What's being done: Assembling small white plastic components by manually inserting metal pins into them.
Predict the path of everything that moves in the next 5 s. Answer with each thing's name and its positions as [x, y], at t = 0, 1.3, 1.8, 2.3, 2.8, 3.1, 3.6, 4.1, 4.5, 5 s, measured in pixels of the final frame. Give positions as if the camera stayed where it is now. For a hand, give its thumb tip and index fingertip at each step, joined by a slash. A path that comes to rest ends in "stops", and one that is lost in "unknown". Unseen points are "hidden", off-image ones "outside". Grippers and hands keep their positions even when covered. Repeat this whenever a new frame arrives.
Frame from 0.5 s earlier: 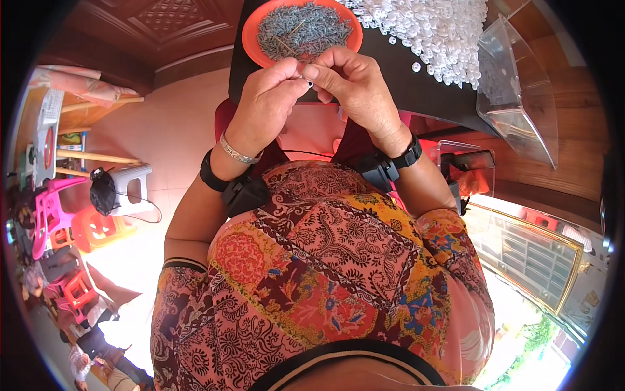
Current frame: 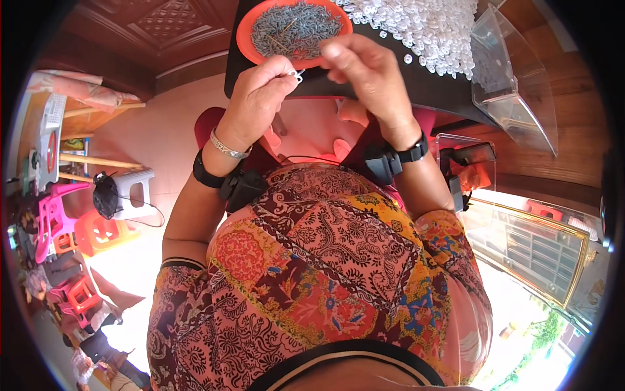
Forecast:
small white plastic clip with metal pin: [296, 76] [169, 143] [167, 154] [184, 184] [229, 167] [247, 157] hidden hidden hidden hidden
left hand: [290, 77]/[289, 83] [164, 146]/[171, 148] [163, 157]/[170, 159] [183, 189]/[191, 186] [225, 172]/[230, 174] [245, 158]/[252, 160] [217, 157]/[223, 163] [212, 148]/[219, 156] [212, 149]/[220, 157] [214, 131]/[220, 130]
right hand: [325, 52]/[322, 56] [330, 128]/[331, 125] [289, 120]/[295, 118] [287, 104]/[293, 106] [372, 202]/[376, 198] [370, 141]/[375, 142] [371, 114]/[377, 116] [372, 123]/[376, 126] [367, 131]/[371, 133] [348, 217]/[353, 221]

